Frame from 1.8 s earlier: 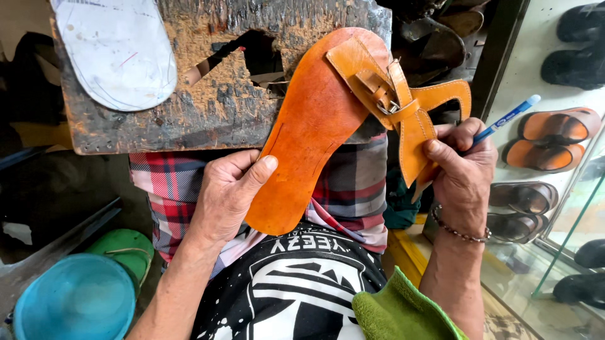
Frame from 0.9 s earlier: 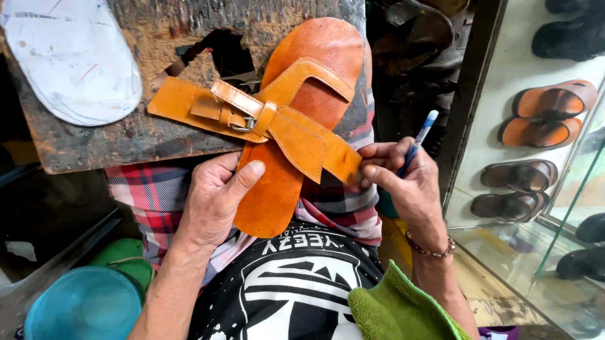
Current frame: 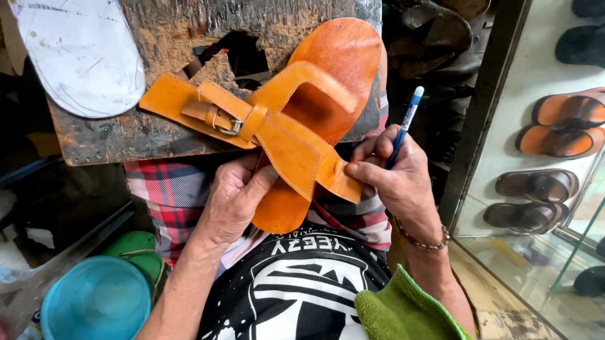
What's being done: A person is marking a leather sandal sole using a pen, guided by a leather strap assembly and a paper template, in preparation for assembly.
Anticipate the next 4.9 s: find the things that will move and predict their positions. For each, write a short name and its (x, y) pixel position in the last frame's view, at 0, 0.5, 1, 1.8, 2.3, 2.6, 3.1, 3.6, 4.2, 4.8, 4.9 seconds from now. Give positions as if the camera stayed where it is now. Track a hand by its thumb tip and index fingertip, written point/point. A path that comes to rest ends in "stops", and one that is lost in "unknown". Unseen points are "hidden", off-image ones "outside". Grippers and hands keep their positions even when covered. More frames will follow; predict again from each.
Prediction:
orange leather sandal sole: (314, 126) (312, 123) (328, 117) stops
leather strap assembly with buckle: (251, 125) (261, 123) (270, 121) (250, 104) (238, 112) (230, 116) (225, 115) stops
tapered leather strap: (279, 144) (288, 141) (296, 143) (274, 127) (261, 134) (267, 143) hidden hidden hidden hidden hidden
blue pen: (405, 127) (418, 133) (412, 129) (420, 126) (415, 140) (409, 143) (409, 136) (403, 137) stops
left hand: (283, 161)/(281, 177) (256, 166)/(265, 162) (270, 182)/(269, 141) (255, 141)/(246, 104) (227, 128)/(232, 86) (259, 155)/(258, 102) (302, 154)/(312, 116) (296, 155)/(309, 115) (298, 154)/(309, 119) (297, 151)/(310, 116) (301, 154)/(311, 116)
right hand: (349, 168)/(387, 155) (362, 165)/(396, 156) (360, 170)/(393, 159) (355, 156)/(399, 155) (349, 154)/(388, 163) (343, 159)/(380, 164) (344, 152)/(380, 158) (341, 153)/(376, 158) stops

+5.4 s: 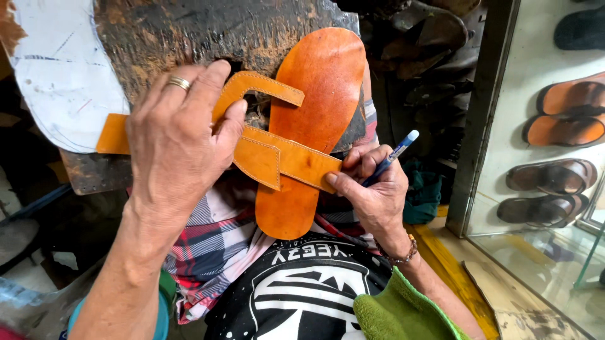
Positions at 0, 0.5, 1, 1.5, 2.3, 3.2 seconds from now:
leather strap assembly with buckle: (227, 137) (243, 185) (262, 185) (284, 181) (301, 178) (301, 176)
tapered leather strap: (255, 156) (267, 202) (296, 216) (322, 211) (344, 207) (342, 205)
blue pen: (392, 157) (404, 157) (395, 156) (389, 153) (391, 141) (389, 139)
left hand: (241, 103)/(220, 62) (241, 145)/(244, 114) (260, 135)/(262, 113) (291, 123)/(287, 86) (309, 122)/(311, 84) (322, 115)/(327, 89)
right hand: (330, 176)/(367, 177) (349, 185)/(384, 183) (347, 176)/(379, 181) (346, 173)/(370, 179) (356, 166)/(376, 169) (349, 163)/(373, 165)

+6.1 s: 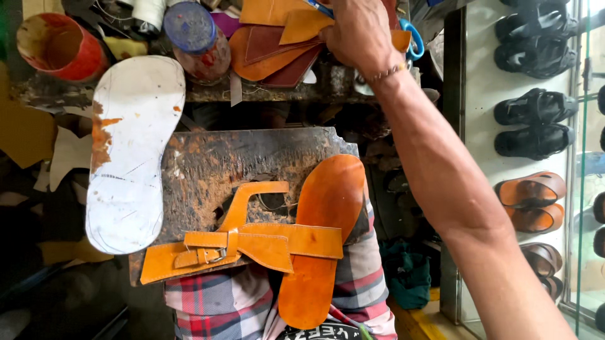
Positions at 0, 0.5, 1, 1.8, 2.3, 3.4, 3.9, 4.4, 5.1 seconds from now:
tapered leather strap: (258, 248) (258, 248) (259, 251) (390, 209) (359, 208) (353, 202) stops
blue pen: (320, 8) (293, 127) (268, 244) (447, 206) (398, 186) (388, 195) (390, 194) stops

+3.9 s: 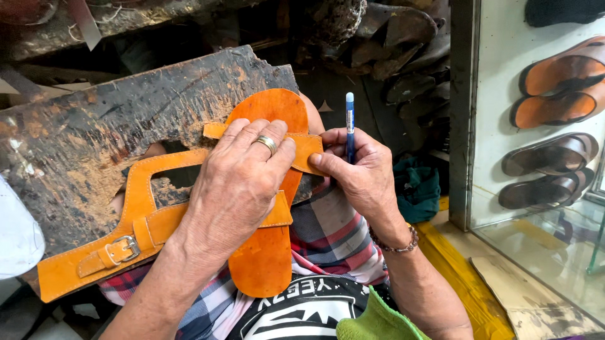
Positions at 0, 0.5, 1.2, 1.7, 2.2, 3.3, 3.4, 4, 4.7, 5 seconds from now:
blue pen: (351, 127) (350, 124) (348, 121) (348, 121) (347, 122) (364, 165) (363, 164) (362, 171) (354, 178) (355, 180)
left hand: (274, 155)/(287, 142) (265, 155)/(281, 150) (269, 155)/(283, 146) (277, 153)/(283, 148) (274, 154)/(286, 158) stops
right hand: (313, 156)/(321, 142) (310, 156)/(320, 143) (309, 153)/(320, 142) (309, 152)/(320, 141) (310, 152)/(321, 142) (335, 161)/(332, 160) (333, 161)/(331, 160) (333, 163)/(332, 162) (311, 166)/(323, 168) (312, 172)/(321, 169)

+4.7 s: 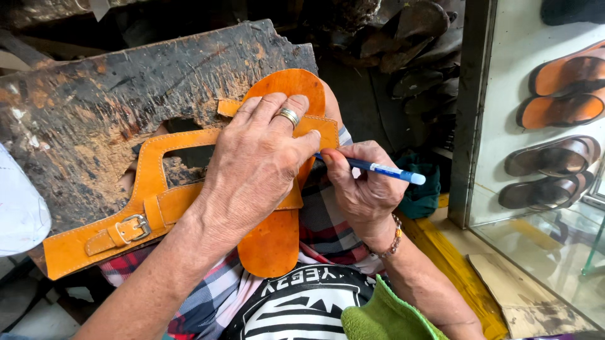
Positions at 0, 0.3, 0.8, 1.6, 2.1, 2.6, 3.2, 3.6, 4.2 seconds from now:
tapered leather strap: (305, 127) (307, 127) (305, 127) (305, 126) (305, 126) (311, 129) (290, 162) (254, 166) (254, 160)
blue pen: (372, 167) (374, 169) (401, 127) (387, 122) (377, 126) (389, 108) (418, 129) (411, 112) (394, 115)
left hand: (301, 144)/(302, 145) (301, 145)/(303, 145) (297, 142)/(303, 143) (299, 145)/(308, 143) (299, 144)/(303, 147) (300, 144)/(305, 147) (284, 179)/(276, 165) (256, 181)/(257, 167) (257, 179)/(257, 163)
right hand: (328, 152)/(340, 156) (330, 158)/(338, 156) (370, 118)/(367, 116) (355, 114)/(352, 112) (342, 115)/(342, 114) (350, 106)/(352, 105) (403, 120)/(395, 118) (376, 114)/(376, 110) (356, 113)/(359, 110)

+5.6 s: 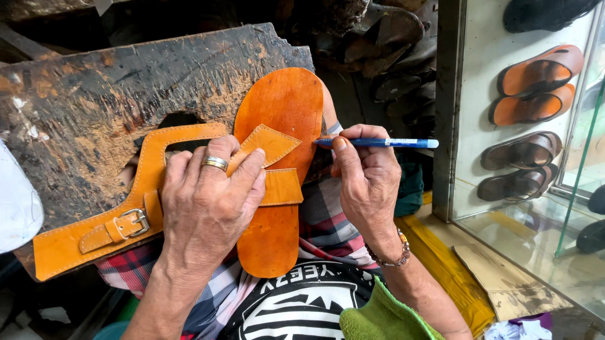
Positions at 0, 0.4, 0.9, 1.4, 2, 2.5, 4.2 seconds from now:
tapered leather strap: (257, 149) (257, 149) (264, 147) (319, 136) (313, 125) (312, 127) (212, 184)
blue pen: (376, 143) (375, 149) (407, 115) (414, 108) (409, 119) (406, 120) (309, 175)
white paper sole template: (14, 194) (14, 194) (14, 194) (14, 194) (14, 194) (14, 194) outside
left hand: (254, 163)/(259, 152) (254, 165)/(259, 154) (269, 163)/(264, 146) (309, 151)/(315, 119) (277, 120)/(274, 107) (272, 117)/(279, 110) outside
right hand: (342, 140)/(344, 138) (339, 146)/(343, 145) (389, 125)/(379, 129) (357, 141)/(386, 143) (361, 138)/(383, 144) (358, 142)/(382, 145) (283, 197)/(300, 176)

